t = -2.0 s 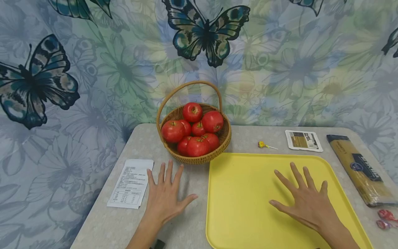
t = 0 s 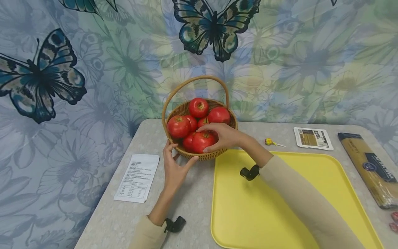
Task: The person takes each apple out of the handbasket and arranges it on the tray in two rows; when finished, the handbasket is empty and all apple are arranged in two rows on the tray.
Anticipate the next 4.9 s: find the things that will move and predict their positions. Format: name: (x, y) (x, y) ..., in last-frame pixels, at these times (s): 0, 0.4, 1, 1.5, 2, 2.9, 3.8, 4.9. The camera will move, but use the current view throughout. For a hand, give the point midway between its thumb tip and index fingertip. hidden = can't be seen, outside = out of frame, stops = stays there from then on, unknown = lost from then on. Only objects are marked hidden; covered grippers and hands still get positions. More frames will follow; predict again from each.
red apple: (203, 142) (218, 138) (242, 165) (236, 169) stops
red apple: (219, 116) (219, 116) (219, 116) (219, 116) (219, 116) (216, 118) (231, 119) (264, 166)
right hand: (196, 142) (210, 140) (232, 166) (227, 170) (228, 141) (208, 117) (227, 119) (260, 169)

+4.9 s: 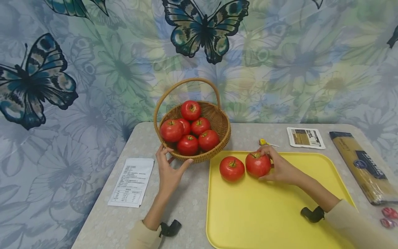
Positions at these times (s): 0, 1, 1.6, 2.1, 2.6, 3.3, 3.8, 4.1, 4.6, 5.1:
red apple: (172, 131) (172, 131) (172, 131) (172, 131) (171, 129) (198, 123) (274, 144) (288, 160) (290, 168) (288, 168)
right hand: (255, 168) (255, 163) (190, 129) (169, 125) (165, 128) (194, 124) (268, 146) (283, 161) (284, 170) (236, 130)

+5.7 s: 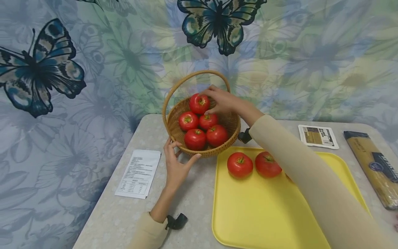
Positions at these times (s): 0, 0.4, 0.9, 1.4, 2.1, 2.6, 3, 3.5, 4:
red apple: (199, 104) (199, 103) (197, 103) (196, 102) (261, 122) (339, 162) (337, 173) (341, 171) (341, 171)
right hand: (197, 105) (194, 102) (190, 105) (189, 103) (256, 126) (328, 161) (323, 172) (304, 155) (223, 130)

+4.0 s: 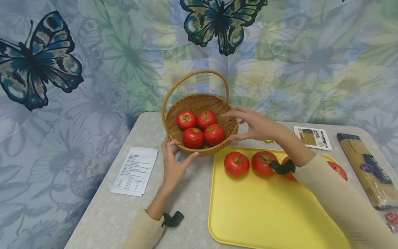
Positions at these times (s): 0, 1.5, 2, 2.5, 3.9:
red apple: (215, 135) (213, 129) (238, 139) (244, 188) (242, 192)
right hand: (222, 130) (205, 129) (233, 144) (240, 192) (213, 139)

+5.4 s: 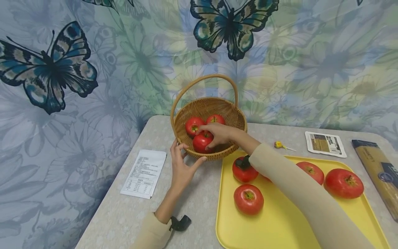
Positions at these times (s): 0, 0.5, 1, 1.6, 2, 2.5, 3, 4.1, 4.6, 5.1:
red apple: (203, 142) (219, 129) (264, 147) (287, 194) (283, 196) stops
right hand: (196, 141) (215, 130) (261, 150) (280, 196) (275, 201) (274, 189) (254, 158) (208, 124) stops

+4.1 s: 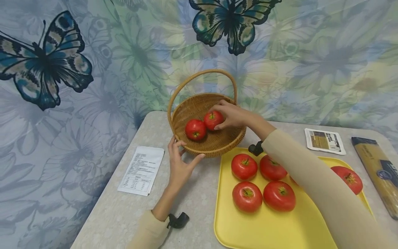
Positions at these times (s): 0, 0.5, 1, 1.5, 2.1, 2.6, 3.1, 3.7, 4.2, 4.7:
red apple: (213, 120) (212, 121) (213, 121) (217, 117) (288, 147) (324, 194) (319, 202) (320, 203) stops
right hand: (207, 121) (205, 123) (207, 124) (211, 120) (279, 154) (312, 198) (308, 206) (311, 206) (302, 180) (248, 132)

